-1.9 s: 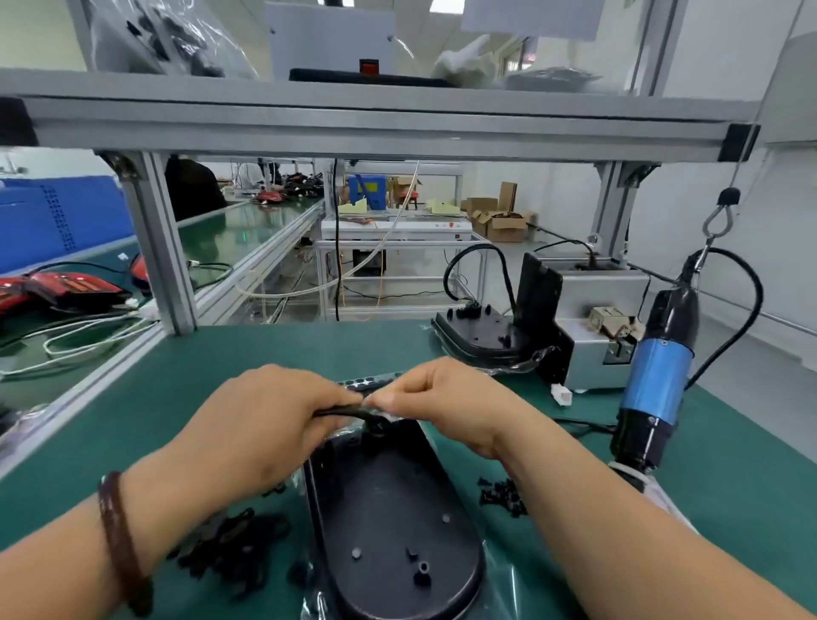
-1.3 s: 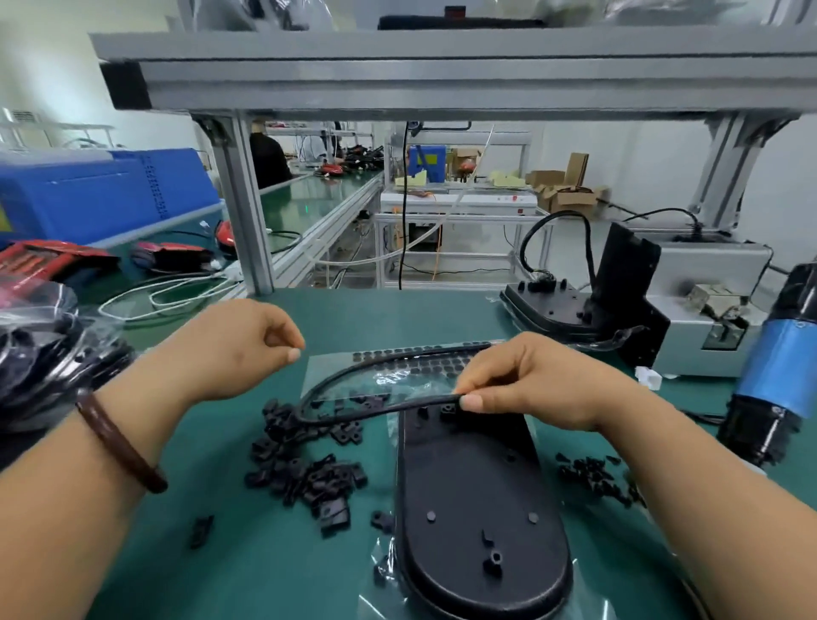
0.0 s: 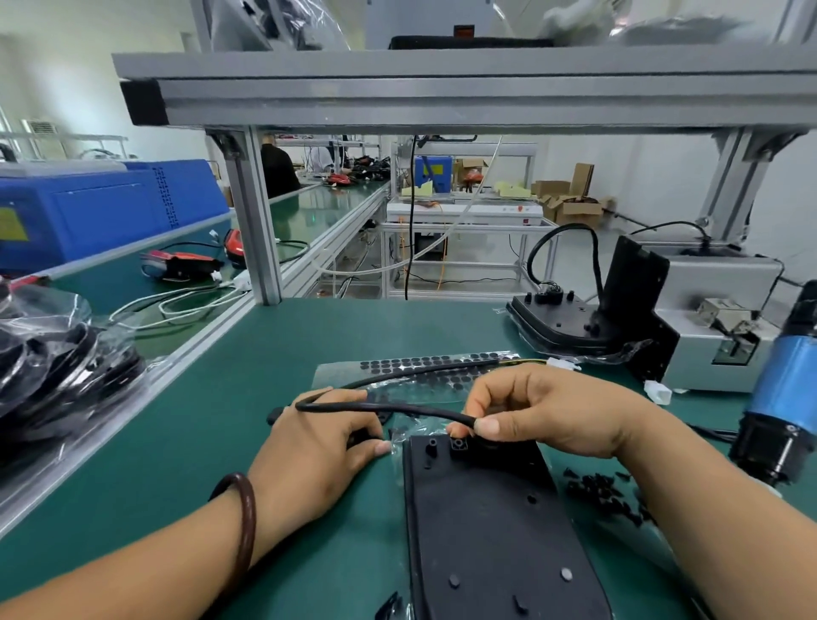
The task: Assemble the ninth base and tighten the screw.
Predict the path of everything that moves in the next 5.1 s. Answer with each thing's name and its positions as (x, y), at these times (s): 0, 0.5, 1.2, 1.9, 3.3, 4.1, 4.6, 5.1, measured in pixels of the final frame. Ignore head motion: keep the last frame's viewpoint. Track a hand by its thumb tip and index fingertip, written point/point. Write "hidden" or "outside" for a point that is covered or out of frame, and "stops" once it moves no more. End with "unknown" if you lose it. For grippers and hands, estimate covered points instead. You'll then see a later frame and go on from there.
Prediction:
black cable with white connector: (306, 400) (295, 406) (361, 436) (361, 436) (460, 422) (442, 426) (430, 429) (437, 377)
small black cable clamp: hidden hidden (458, 336) (464, 332) (470, 403) (463, 424) (463, 433) (466, 436)
left hand: (396, 437)/(386, 435) (261, 482)/(262, 454) (457, 295)/(457, 314) (458, 330)/(448, 305) (455, 420)/(463, 417) (457, 412)/(452, 412) (470, 448)/(457, 430) (481, 448)/(463, 444)
right hand: (474, 431)/(469, 431) (475, 427)/(468, 427) (473, 342)/(469, 336) (477, 332)/(467, 331) (469, 390)/(464, 392) (467, 421)/(457, 417) (455, 418)/(461, 427) (568, 455)/(576, 460)

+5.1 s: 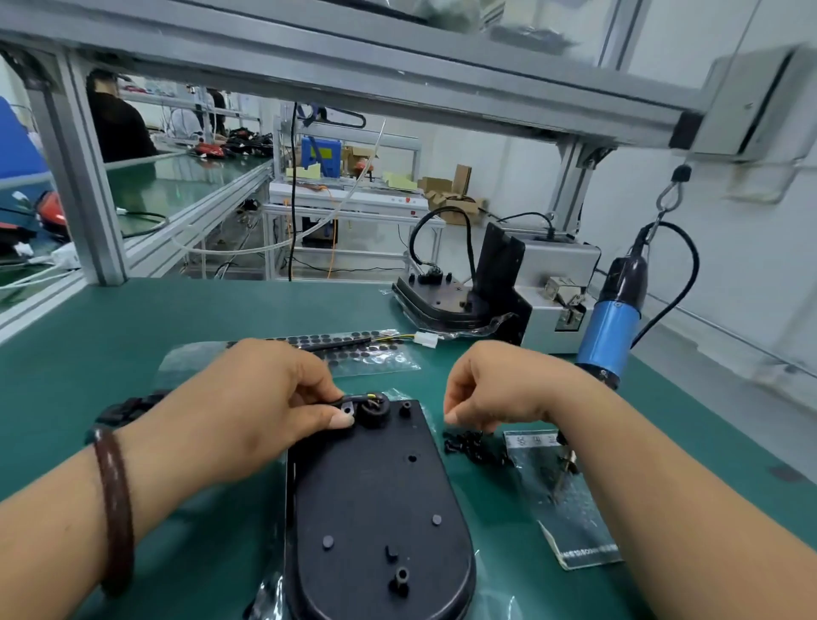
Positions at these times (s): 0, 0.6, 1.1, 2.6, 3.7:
black cable with white connector: (313, 348) (307, 402) hidden hidden (174, 394)
small black screw: hidden (358, 363) (345, 391) (341, 397) hidden
left hand: (363, 419)/(344, 416) (357, 418)/(344, 395) (356, 402)/(341, 397) (334, 385)/(345, 384) (360, 418)/(366, 392)
right hand: (446, 418)/(452, 421) (354, 372)/(361, 379) (342, 383)/(349, 392) (359, 406)/(353, 411) (391, 383)/(364, 377)

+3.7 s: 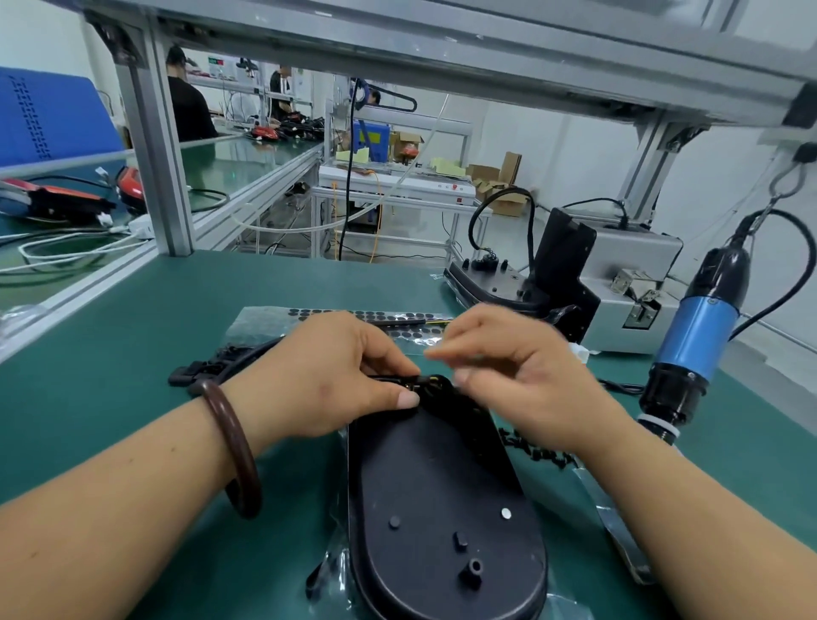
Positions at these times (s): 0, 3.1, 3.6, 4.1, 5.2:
black cable with white connector: (249, 358) (245, 336) (248, 343) (249, 354) (258, 347)
blue electric screwdriver: (696, 337) hidden hidden (415, 227) (443, 199)

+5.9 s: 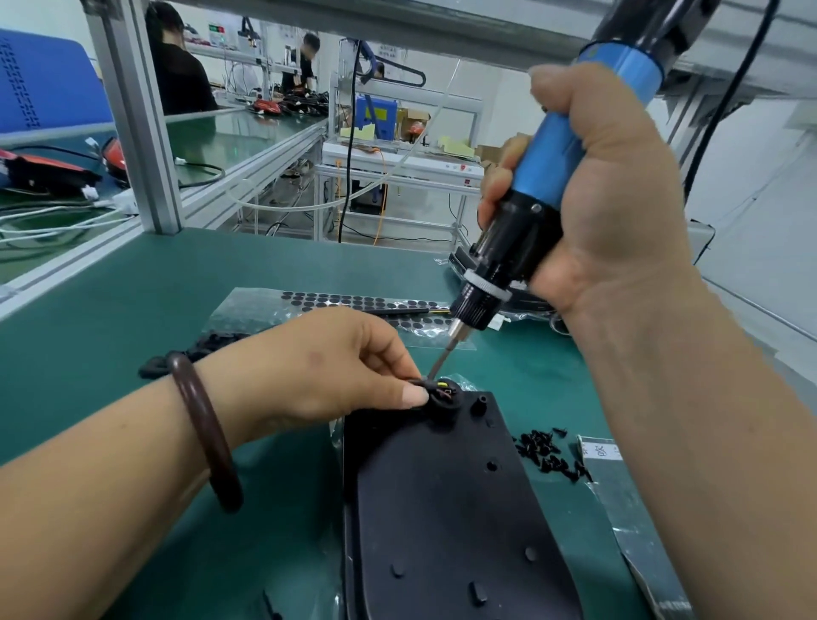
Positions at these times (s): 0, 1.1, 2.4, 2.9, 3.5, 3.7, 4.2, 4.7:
black cable with white connector: (236, 337) (457, 320) (282, 412) stops
blue electric screwdriver: (568, 147) (688, 318) (751, 341) stops
clear sheet of black dot stickers: (338, 307) (338, 307) (367, 305) (426, 245) (428, 274) (429, 276) (418, 282) (419, 291)
left hand: (432, 400)/(418, 393) (433, 401)/(440, 390) (321, 315)/(286, 282) (402, 260)/(403, 231) (418, 267)/(421, 232) (417, 261)/(429, 240) (410, 251)/(419, 245) (418, 255)/(419, 253)
right hand: (517, 90)/(529, 112) (632, 288)/(630, 303) (677, 228)/(768, 157) (392, 247)/(384, 194) (424, 252)/(426, 216) (427, 250)/(426, 222) (428, 243)/(425, 247) (429, 246)/(430, 217)

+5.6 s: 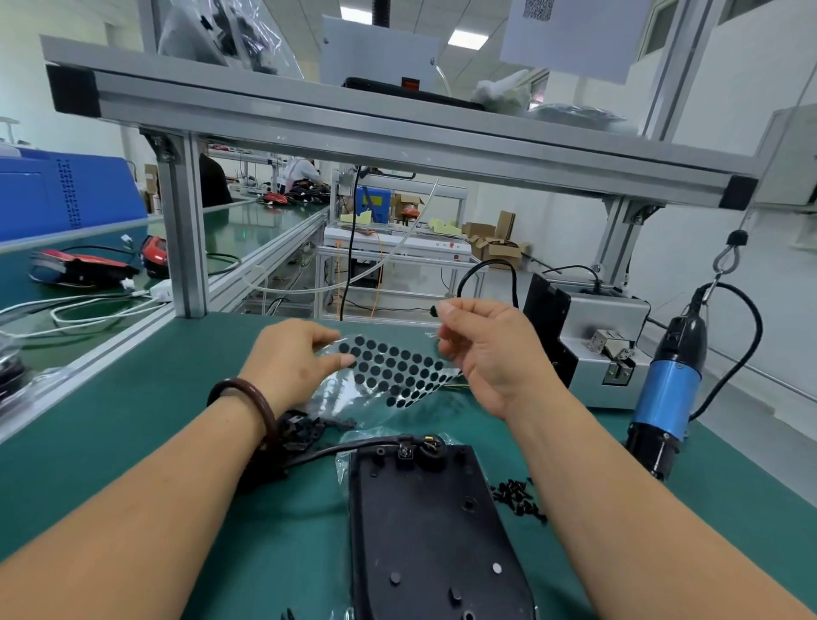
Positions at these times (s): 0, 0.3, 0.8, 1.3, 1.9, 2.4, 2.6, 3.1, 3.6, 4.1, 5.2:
black oval plastic base: (437, 539) (437, 539) (437, 539) (448, 565) (450, 573) (468, 590) (473, 596) (481, 600) (488, 613) (435, 568) (438, 547)
black cable with white connector: (296, 460) (296, 460) (296, 460) (296, 460) (296, 460) (296, 460) (296, 460) (296, 460) (296, 460) (296, 460) (358, 358)
clear sheet of black dot stickers: (380, 375) (375, 361) (363, 377) stops
black dot sticker: (434, 311) (431, 319) (469, 445) (470, 489) (468, 492) hidden hidden hidden hidden hidden hidden
left hand: (355, 355)/(338, 333) (326, 366)/(321, 346) (436, 402)/(455, 383) (427, 482)/(432, 468) (423, 481)/(430, 474) (448, 503)/(470, 513) (454, 505)/(479, 525) (454, 511)/(463, 528) (470, 506)/(469, 504) (327, 357)/(335, 352) (418, 283)/(414, 286)
right hand: (434, 309)/(437, 311) (429, 318)/(428, 320) (465, 448)/(477, 439) (466, 494)/(472, 465) (464, 495)/(466, 484) (468, 460)/(473, 478) (464, 454)/(474, 508) (504, 415)/(503, 457) (527, 484)/(484, 464) (481, 518)/(460, 514) (478, 514)/(458, 508)

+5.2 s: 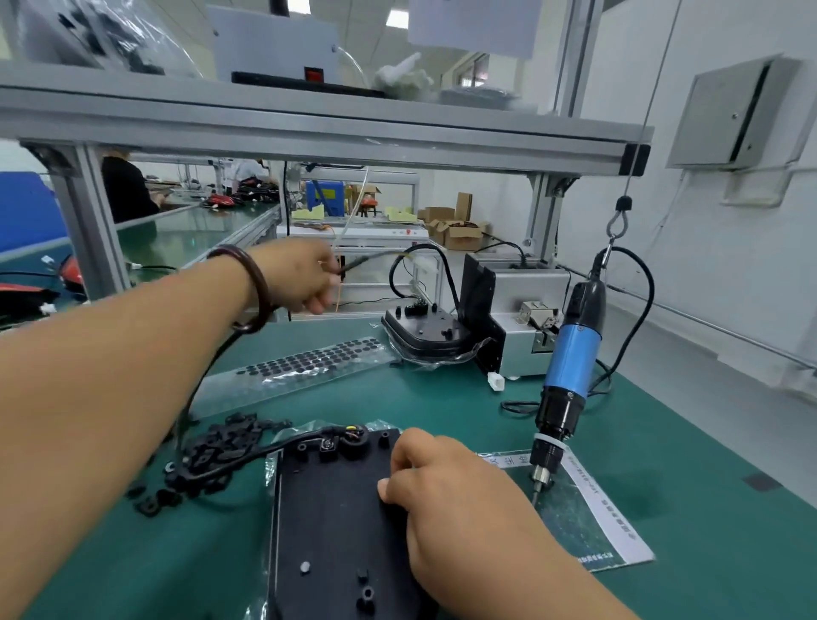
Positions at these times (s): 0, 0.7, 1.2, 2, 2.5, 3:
black oval plastic base: (345, 531) (322, 598) (322, 598) (383, 582) (358, 573) (135, 518)
black cable with white connector: (211, 364) (207, 301) (322, 360) (395, 475) (360, 483) (75, 412)
left hand: (338, 277)/(336, 281) (268, 89)/(285, 68) (259, 167)/(272, 138) (302, 589)/(246, 548) (349, 536)/(307, 469) (194, 493)/(110, 418)
right hand: (393, 493)/(379, 491) (270, 327)/(239, 341) (343, 375)/(333, 335) (431, 445)/(403, 430) (425, 484)/(398, 490) (308, 416)/(287, 397)

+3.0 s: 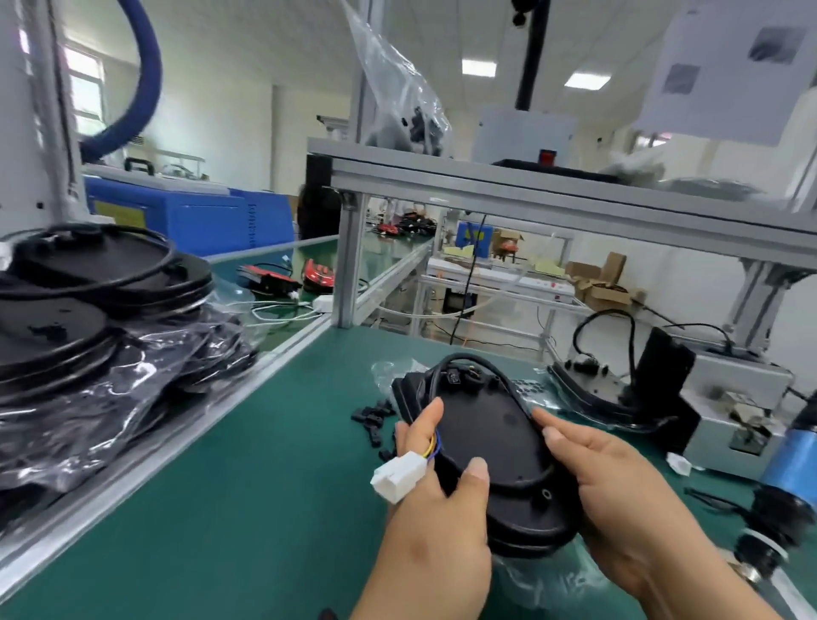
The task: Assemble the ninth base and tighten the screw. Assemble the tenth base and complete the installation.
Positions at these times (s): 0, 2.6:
left hand: (476, 456)/(451, 388) (461, 353)/(469, 301)
right hand: (536, 431)/(517, 410) (477, 353)/(466, 374)

